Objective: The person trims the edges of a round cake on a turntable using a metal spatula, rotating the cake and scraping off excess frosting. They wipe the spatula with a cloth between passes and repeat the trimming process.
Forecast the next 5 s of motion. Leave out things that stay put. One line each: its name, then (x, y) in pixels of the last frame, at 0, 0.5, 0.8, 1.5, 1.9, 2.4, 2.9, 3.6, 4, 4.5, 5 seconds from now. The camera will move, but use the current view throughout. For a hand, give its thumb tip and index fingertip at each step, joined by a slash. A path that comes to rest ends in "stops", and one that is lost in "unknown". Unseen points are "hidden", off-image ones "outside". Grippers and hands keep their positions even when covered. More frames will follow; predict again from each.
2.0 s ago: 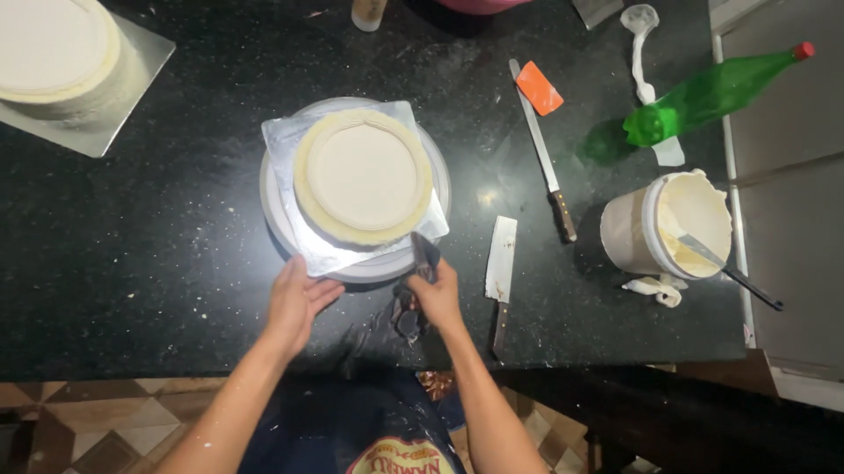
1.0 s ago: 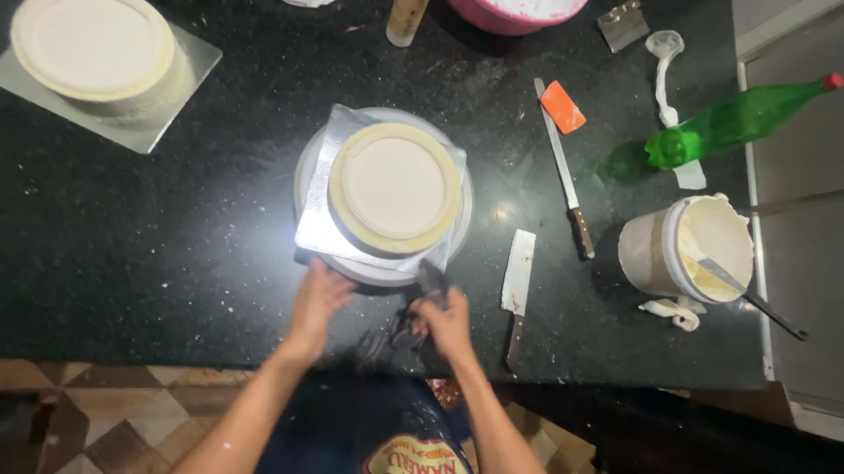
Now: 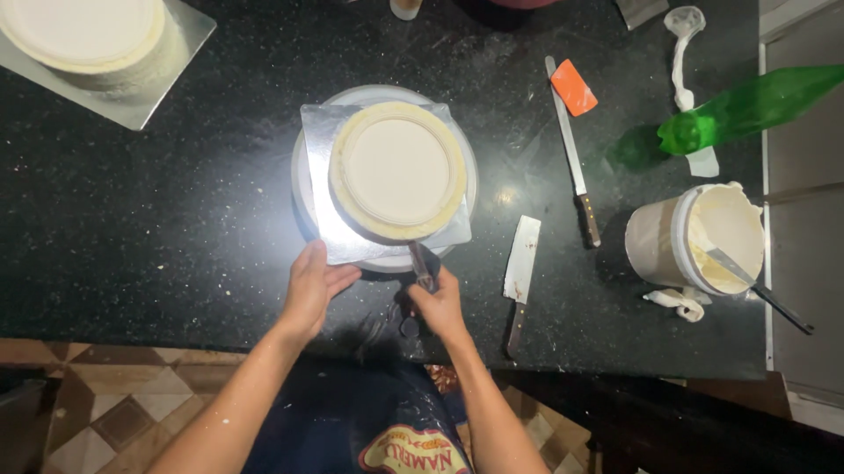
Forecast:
round frosted cake on square silver board: (394, 175) (395, 173) (385, 174) (375, 168) (391, 176) (399, 177) (405, 174) (413, 173) stops
round white cake turntable: (385, 182) (384, 182) (374, 180) (369, 175) (383, 183) (392, 185) (395, 182) (405, 185) stops
dark striped cloth: (415, 290) (363, 301) (426, 319) stops
long metal spatula knife with wooden handle: (571, 153) (571, 153) (571, 153) (581, 138) (565, 239) (520, 316) (494, 326) (489, 277) stops
left hand: (317, 242)/(337, 240) (318, 248)/(346, 242) (295, 254)/(327, 253) (313, 248)/(325, 245) (314, 233)/(326, 229) (317, 218)/(317, 208) (326, 223)/(300, 191) (339, 221)/(322, 179) stops
right hand: (412, 287)/(414, 257) (367, 325)/(361, 304) (446, 304)/(451, 313) (578, 211)/(600, 180) (546, 313)/(553, 301) (529, 387)/(527, 384) (518, 389)/(522, 375) (510, 315)/(512, 304) (503, 318)/(507, 303) stops

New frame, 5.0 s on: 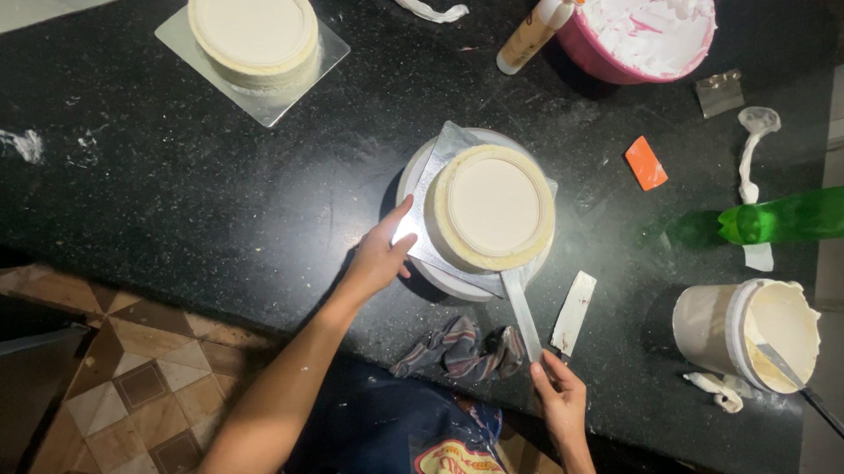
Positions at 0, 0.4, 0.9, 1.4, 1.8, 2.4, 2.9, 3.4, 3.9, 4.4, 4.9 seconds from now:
round frosted cake on square silver board: (491, 209) (489, 208) (489, 208) (496, 209) (510, 224) (480, 212) (468, 218) (467, 204) (467, 204) (468, 205) (469, 196)
dark striped cloth: (462, 352) (462, 352) (462, 352) (462, 352) (462, 352) (462, 352) (462, 352) (452, 343) (442, 368) (469, 387) (500, 322)
long metal spatula knife with wooden handle: (525, 323) (526, 322) (516, 326) (537, 337) (566, 358) outside (649, 334) stops
left hand: (414, 237)/(410, 195) (415, 237)/(410, 196) (414, 237)/(410, 194) (396, 234)/(395, 225) (409, 236)/(411, 209) (404, 241)/(401, 211) (395, 247)/(397, 232) (421, 340)/(414, 323) (424, 376)/(426, 364) (419, 315)/(416, 290) (383, 219)/(389, 218)
right hand: (536, 367)/(540, 354) (536, 366)/(539, 351) (523, 369)/(530, 349) (529, 393)/(544, 353) (558, 418)/(572, 375) outside (623, 392)/(641, 375) (486, 353)/(491, 331) (469, 401)/(468, 376) (529, 433)/(509, 418) (497, 310)/(530, 273)

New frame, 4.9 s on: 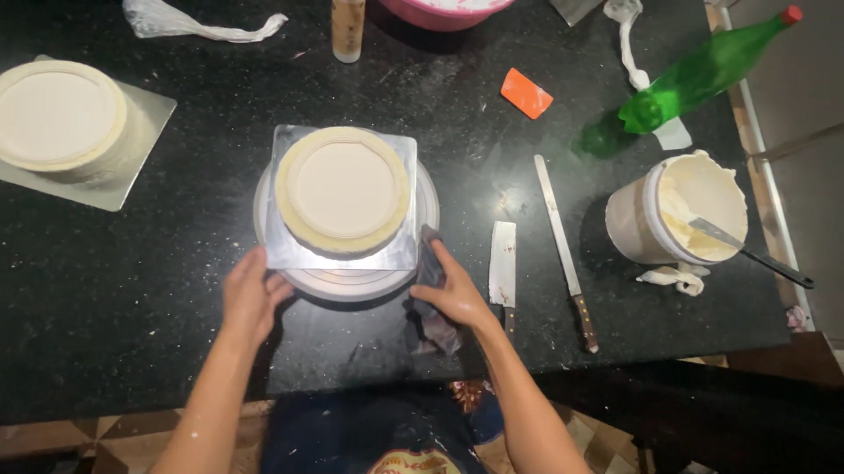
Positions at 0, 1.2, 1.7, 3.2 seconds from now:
dark striped cloth: (433, 296) (408, 283) (397, 296) (380, 318)
left hand: (260, 251)/(273, 245) (262, 235)/(271, 233) (295, 269)/(316, 261) (350, 298)/(362, 296)
right hand: (413, 289)/(435, 240) (407, 303)/(401, 259) (394, 312)/(390, 265) (374, 338)/(362, 287)

